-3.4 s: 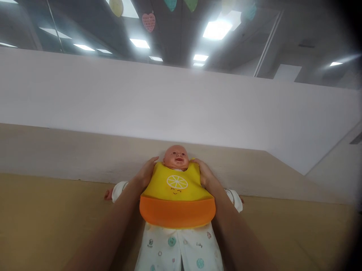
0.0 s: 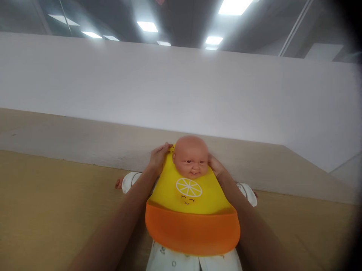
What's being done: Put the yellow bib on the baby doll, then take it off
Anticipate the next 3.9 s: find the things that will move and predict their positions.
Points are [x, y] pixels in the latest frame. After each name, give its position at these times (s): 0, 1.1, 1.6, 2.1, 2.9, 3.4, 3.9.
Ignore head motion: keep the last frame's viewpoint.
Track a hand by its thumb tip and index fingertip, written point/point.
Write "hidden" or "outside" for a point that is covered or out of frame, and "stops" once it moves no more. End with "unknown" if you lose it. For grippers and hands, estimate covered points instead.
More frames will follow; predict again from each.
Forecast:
left hand: [171, 143]/[172, 146] [175, 150]/[173, 152] [175, 152]/[175, 149] [174, 151]/[172, 155] [176, 152]/[175, 148] [176, 153]/[177, 151] [175, 153]/[173, 158]

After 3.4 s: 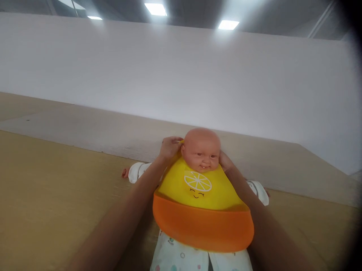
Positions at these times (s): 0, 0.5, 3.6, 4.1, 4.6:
left hand: [183, 145]/[185, 143] [183, 145]/[180, 149] [182, 143]/[180, 137] [181, 145]/[179, 136] [182, 145]/[183, 138]

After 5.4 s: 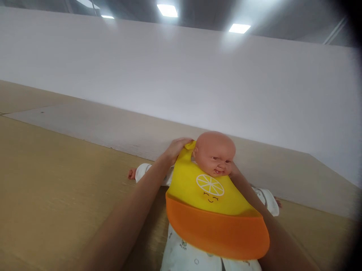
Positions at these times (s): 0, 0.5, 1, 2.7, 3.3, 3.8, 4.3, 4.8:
yellow bib with orange pocket: [212, 205] [212, 206] [212, 206] [213, 206] [209, 202] [207, 197] [206, 195] [204, 190]
baby doll in white pajamas: [212, 211] [212, 211] [212, 211] [212, 211] [208, 208] [201, 212] stops
left hand: [194, 141]/[196, 143] [196, 146]/[196, 150] [193, 153]/[182, 154] [192, 151]/[192, 152] [190, 152]/[189, 156] [191, 155]/[189, 157] [190, 155]/[189, 156] [186, 159]/[183, 162]

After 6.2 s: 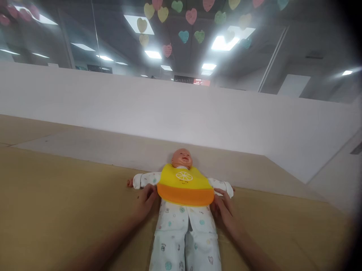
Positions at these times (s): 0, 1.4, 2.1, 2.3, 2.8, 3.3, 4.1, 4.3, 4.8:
left hand: [155, 190]/[156, 193] [160, 191]/[165, 188] [160, 190]/[164, 188] [160, 190]/[164, 190] [157, 193]/[163, 187] [143, 188]/[145, 187] [137, 185]/[139, 183] [138, 185]/[139, 185] [137, 186]/[139, 187]

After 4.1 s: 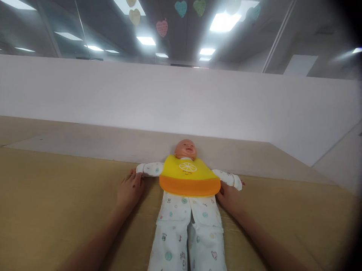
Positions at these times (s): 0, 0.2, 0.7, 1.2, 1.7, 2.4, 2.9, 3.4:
left hand: [140, 179]/[142, 177] [141, 179]/[142, 179] [141, 180]/[143, 181] [142, 180]/[143, 183] [148, 184]/[150, 184] stops
right hand: [218, 188]/[216, 188] [218, 188]/[217, 187] [217, 188]/[217, 188] [217, 188]/[217, 188] [217, 189]/[217, 190] [222, 189]/[219, 186] [230, 192]/[227, 188] unknown

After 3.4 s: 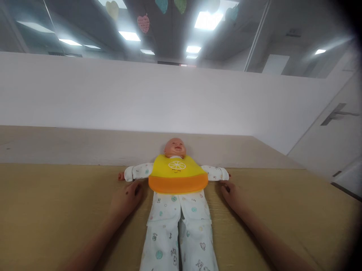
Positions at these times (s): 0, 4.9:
left hand: [139, 188]/[141, 188] [147, 195]/[144, 198]

